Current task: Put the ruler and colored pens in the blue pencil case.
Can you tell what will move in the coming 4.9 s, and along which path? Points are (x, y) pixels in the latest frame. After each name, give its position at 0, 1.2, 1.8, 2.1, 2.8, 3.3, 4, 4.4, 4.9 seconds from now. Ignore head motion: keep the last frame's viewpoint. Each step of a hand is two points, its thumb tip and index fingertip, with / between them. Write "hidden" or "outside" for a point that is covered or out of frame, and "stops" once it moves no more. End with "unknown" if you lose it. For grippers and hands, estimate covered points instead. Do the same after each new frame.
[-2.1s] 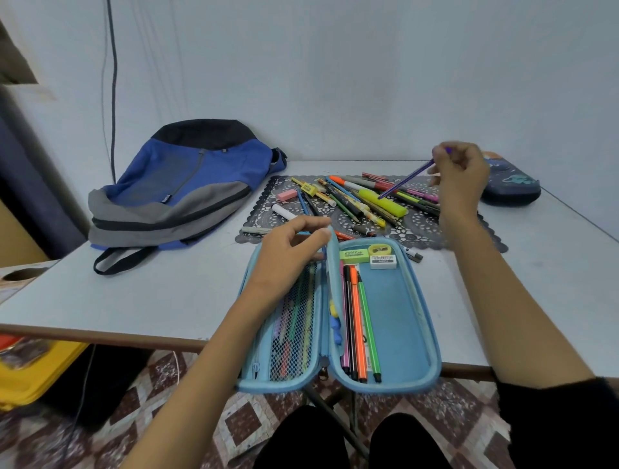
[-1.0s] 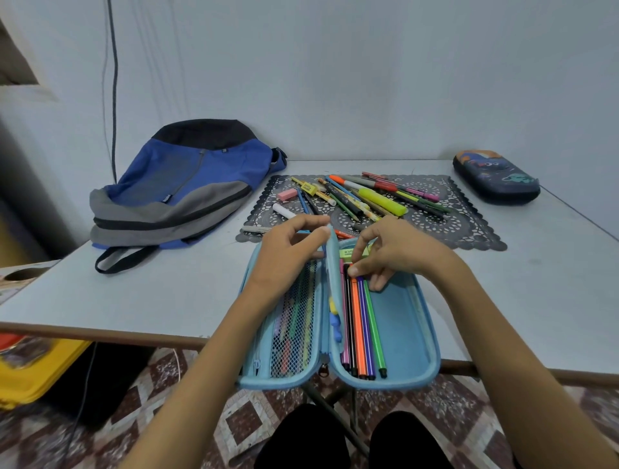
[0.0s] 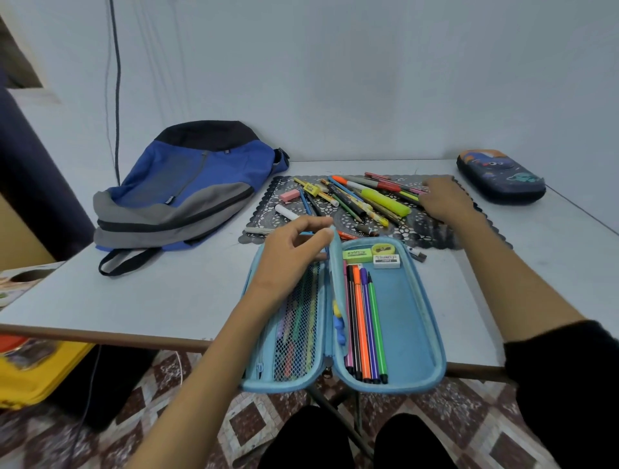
pink felt pen: (411, 190) (414, 181) (380, 328) (390, 328) (387, 330) (387, 323) stops
brown felt pen: hidden hidden hidden hidden hidden (399, 186) (396, 183) (420, 189) (408, 158)
right hand: (431, 196)/(427, 191) (445, 138)/(455, 128) (372, 274)/(370, 271) (371, 274)/(368, 269) (370, 275)/(371, 272) (426, 204)/(425, 197) (414, 188)/(420, 205) (450, 196)/(442, 196) (445, 139)/(453, 129)

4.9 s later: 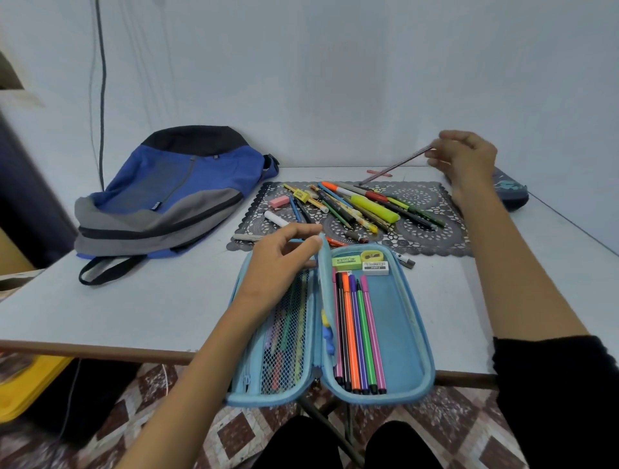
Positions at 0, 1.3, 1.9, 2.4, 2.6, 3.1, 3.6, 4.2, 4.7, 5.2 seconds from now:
brown felt pen: (397, 164) (371, 336) stops
yellow felt pen: (397, 202) (397, 202) (395, 201) (394, 201) (394, 200) (394, 201) (391, 204) (386, 200) (378, 193) (349, 160)
right hand: (432, 147)/(440, 136) (352, 281)/(351, 274) (383, 198)/(375, 192) (398, 210)/(389, 206) (417, 208)/(401, 202) (414, 209)/(409, 209) (423, 216)/(410, 211) (405, 206)/(408, 208) (409, 210)/(412, 221) (397, 168)/(394, 162)

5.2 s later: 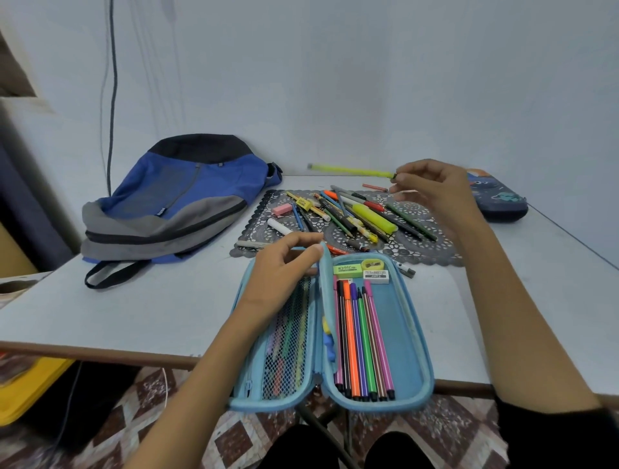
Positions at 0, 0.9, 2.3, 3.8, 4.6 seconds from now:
yellow felt pen: (352, 171) (389, 342) (394, 384) stops
yellow highlighter: (374, 219) (374, 219) (377, 218) (404, 218) (402, 336)
left hand: (318, 246)/(324, 237) (318, 246)/(325, 237) (385, 295)/(377, 260) (359, 274)/(363, 264) (361, 276)/(366, 267)
right hand: (398, 180)/(396, 174) (374, 287)/(371, 285) (391, 240)/(390, 245) (403, 191)/(414, 182) (360, 296)/(393, 288)

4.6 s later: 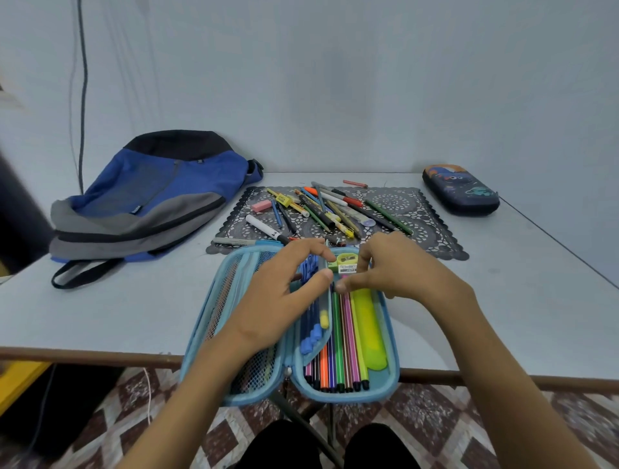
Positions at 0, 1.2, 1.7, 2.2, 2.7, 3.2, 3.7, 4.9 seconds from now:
blue pencil case: (291, 324) (293, 324) (291, 324) (293, 324) (279, 300) (293, 297) (303, 285) (294, 276)
left hand: (328, 269)/(335, 260) (360, 319)/(361, 270) (357, 310)/(363, 263) (218, 288)/(214, 304) (240, 224)/(230, 234) (317, 266)/(317, 266) (305, 276)/(303, 271) (219, 261)/(228, 254)
right hand: (331, 290)/(365, 281) (346, 251)/(354, 254) (349, 250)/(357, 254) (363, 255)/(360, 257) (358, 262)/(359, 258) (364, 272)/(364, 275) (297, 252)/(287, 239) (287, 288)/(276, 254)

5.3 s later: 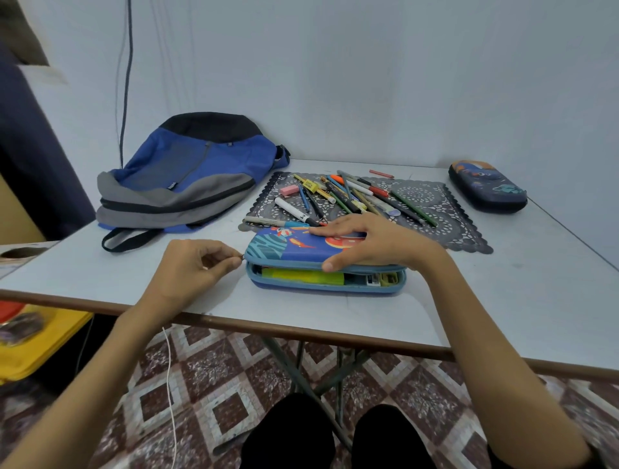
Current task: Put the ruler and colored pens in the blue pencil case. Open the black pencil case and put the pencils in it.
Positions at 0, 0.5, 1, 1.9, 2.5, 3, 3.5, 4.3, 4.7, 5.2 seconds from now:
blue pencil case: (324, 256) (326, 256) (328, 253) (334, 256) (334, 258) (332, 258) (332, 259) (301, 263) (196, 265) (156, 261)
left hand: (237, 264)/(240, 259) (272, 284)/(275, 285) (303, 285)/(287, 292) (332, 231)/(337, 223) (331, 232)/(335, 222) (331, 233)/(337, 222) (329, 236)/(332, 223) (238, 233)/(242, 237) (130, 233)/(128, 238) (104, 216)/(101, 218)
right hand: (322, 265)/(307, 229) (321, 267)/(305, 228) (313, 283)/(303, 262) (329, 286)/(329, 286) (419, 278)/(414, 271) (401, 236)/(389, 235) (388, 234)/(378, 232) (372, 257)/(372, 256) (252, 264)/(269, 256) (218, 245)/(238, 231)

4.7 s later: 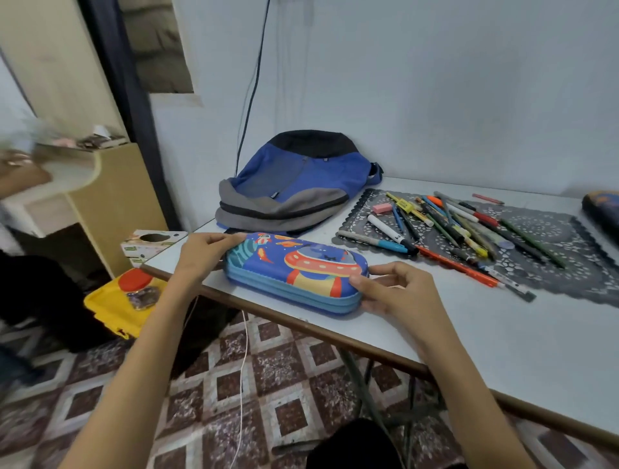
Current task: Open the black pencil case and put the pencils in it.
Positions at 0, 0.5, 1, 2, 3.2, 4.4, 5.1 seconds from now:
blue pencil case: (295, 271) (260, 262) stops
black pencil case: (604, 213) (604, 213) (604, 213) outside (524, 250) (483, 310) (478, 309)
left hand: (244, 234)/(239, 238) (227, 218)/(223, 218) (480, 164)/(459, 157) outside (476, 203)/(470, 206) (551, 299)/(528, 277) (546, 296)/(523, 278)
right hand: (350, 279)/(364, 273) (321, 256)/(336, 244) (540, 222)/(616, 193) (618, 235)/outside (596, 312)/(598, 234) (577, 298)/(554, 291) (572, 294)/(547, 286)

